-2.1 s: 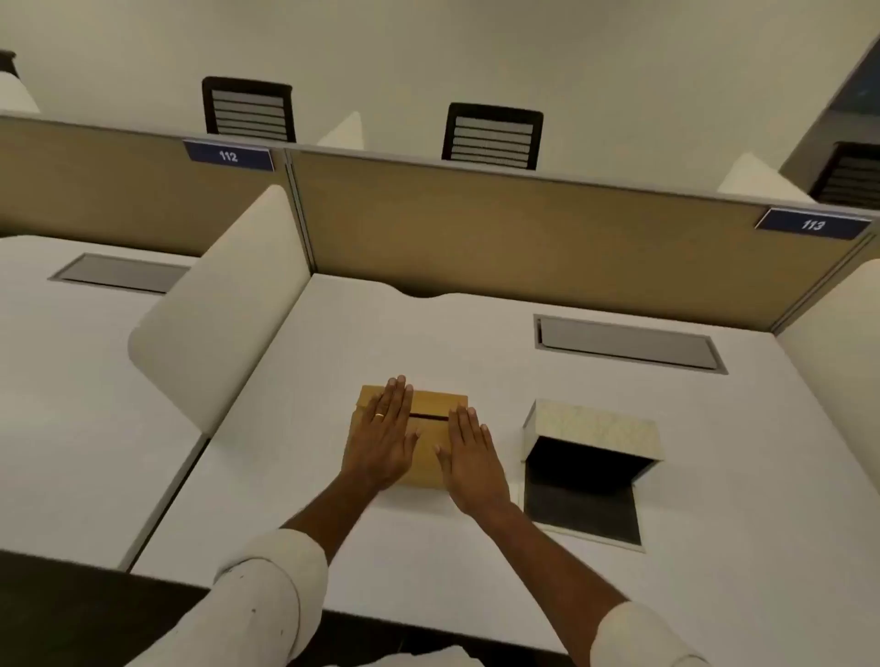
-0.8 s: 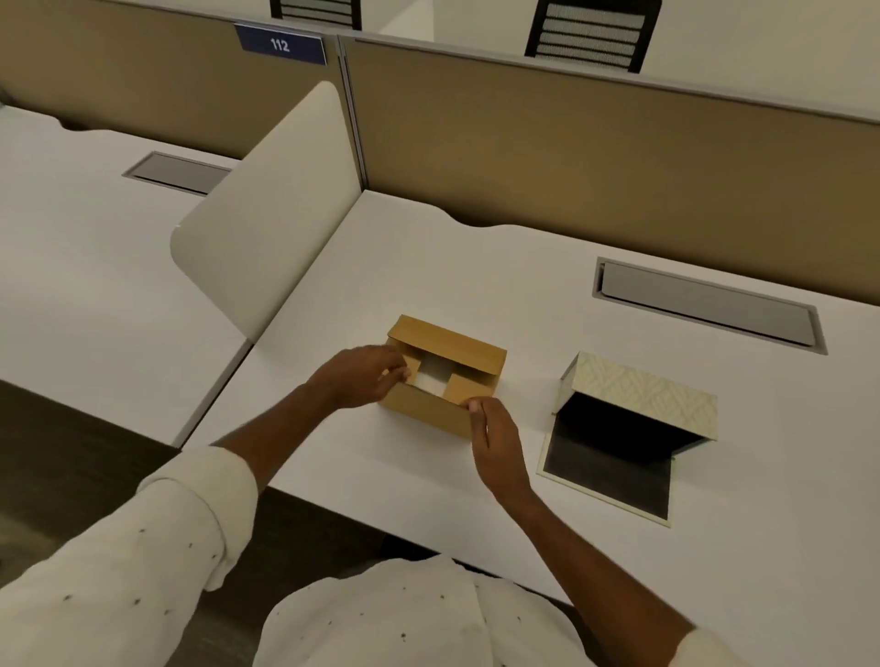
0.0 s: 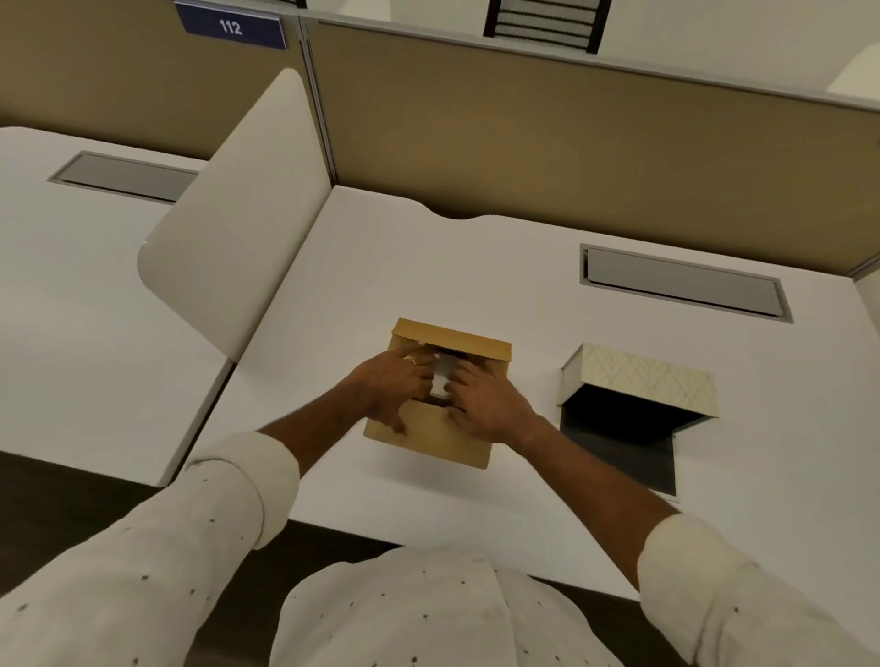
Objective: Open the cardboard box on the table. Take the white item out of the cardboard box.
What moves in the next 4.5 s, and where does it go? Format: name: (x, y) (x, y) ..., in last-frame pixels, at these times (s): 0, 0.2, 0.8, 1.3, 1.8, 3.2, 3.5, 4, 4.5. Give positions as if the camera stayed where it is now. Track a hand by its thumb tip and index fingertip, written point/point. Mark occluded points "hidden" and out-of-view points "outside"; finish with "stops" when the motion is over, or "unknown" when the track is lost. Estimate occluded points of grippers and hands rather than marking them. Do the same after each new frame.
brown cardboard box: (439, 393) (442, 383) (447, 379) (450, 372) (450, 374) (439, 370) stops
white stack of tissues: (441, 381) (441, 381) (441, 381) (441, 381) (441, 381) (443, 395) (442, 402) (440, 408) (439, 412)
left hand: (402, 432)/(428, 389) (404, 425)/(421, 377) (412, 412)/(436, 307) (410, 406)/(435, 310) (414, 401)/(430, 318) (441, 394)/(423, 377) (445, 402)/(428, 386) (448, 408)/(430, 389) (440, 414)/(428, 390)
right hand: (448, 405)/(450, 391) (447, 390)/(462, 376) (485, 401)/(496, 331) (470, 401)/(500, 321) (463, 392)/(493, 336) (461, 404)/(464, 385) (459, 413)/(466, 397) (460, 416)/(463, 401) (462, 421)/(458, 407)

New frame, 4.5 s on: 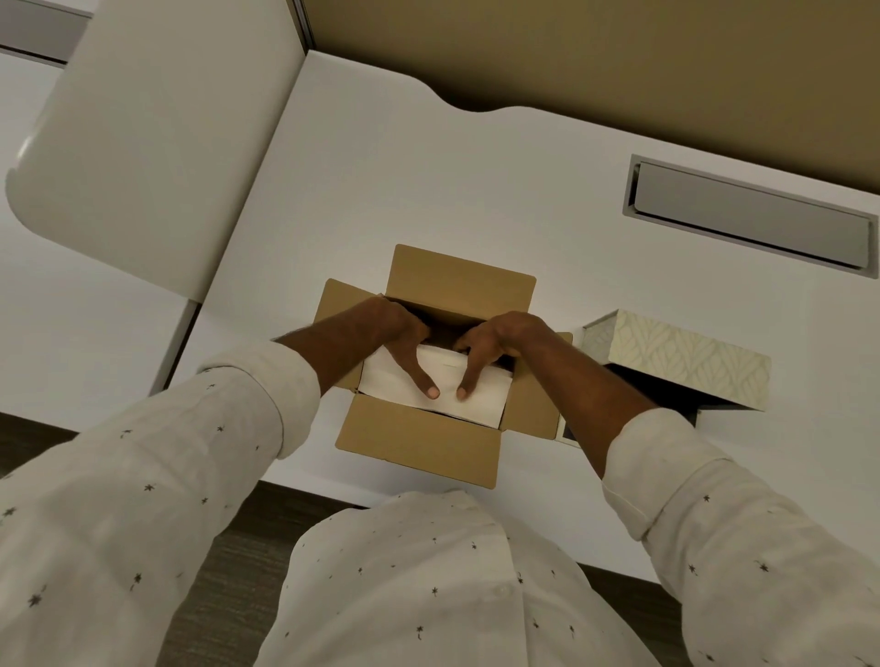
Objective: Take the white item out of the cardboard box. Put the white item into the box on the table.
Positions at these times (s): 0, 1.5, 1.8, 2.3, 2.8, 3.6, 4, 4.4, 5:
white stack of tissues: (436, 384) (442, 310) (436, 300) (448, 322) (545, 391) (685, 455) (663, 426) (650, 415) (645, 417)
left hand: (436, 393)/(424, 350) (410, 336)/(420, 272) (398, 322)/(399, 243) (393, 275)/(406, 282) (486, 339)/(492, 338) (641, 431)/(643, 430) (626, 404)/(631, 401) (619, 395)/(613, 386) (604, 385)/(583, 386)
right hand: (461, 401)/(458, 373) (465, 349)/(488, 264) (465, 333)/(510, 250) (499, 303)/(514, 279) (615, 394)/(609, 375) (745, 448)/(736, 443) (717, 422)/(702, 412) (708, 416)/(699, 413) (719, 422)/(716, 422)

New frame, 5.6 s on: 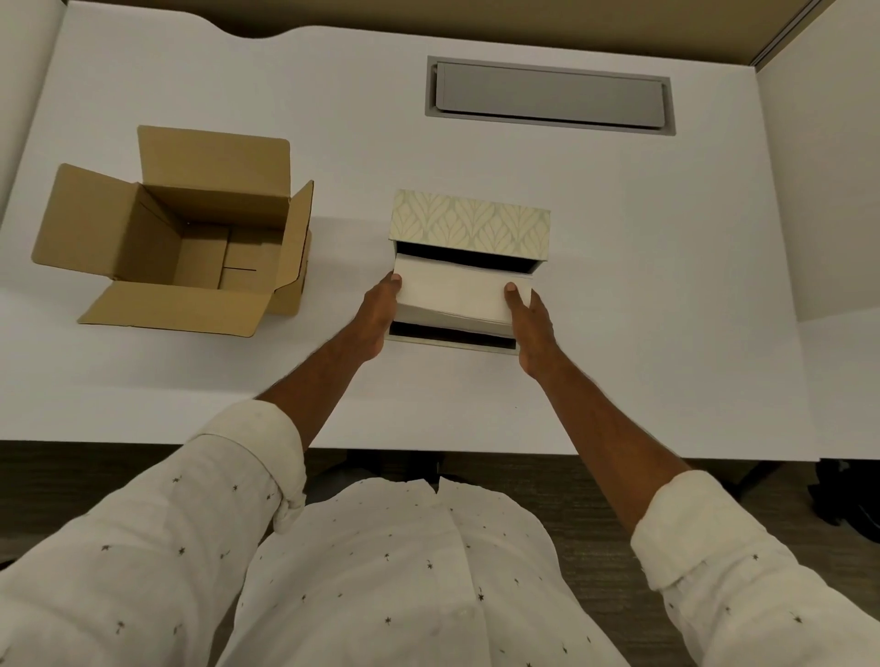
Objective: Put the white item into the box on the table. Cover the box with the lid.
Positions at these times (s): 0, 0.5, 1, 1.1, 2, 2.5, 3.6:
white stack of tissues: (457, 297) (457, 297) (462, 297) (460, 298) (458, 313) (459, 325) hidden
cream patterned tissue box lid: (470, 230) (470, 230) (470, 230) (470, 230) (464, 255) (463, 273) (464, 286)
left hand: (398, 279)/(397, 283) (395, 281)/(395, 283) (438, 326)/(444, 294) (456, 342)/(469, 307) (454, 355)/(465, 304) (432, 369)/(447, 329) (432, 345)/(420, 292)
right hand: (512, 282)/(530, 289) (512, 282)/(529, 289) (543, 229)/(572, 210) (505, 217)/(528, 181) (459, 275)/(472, 226) (458, 301)/(472, 254) (488, 334)/(472, 302)

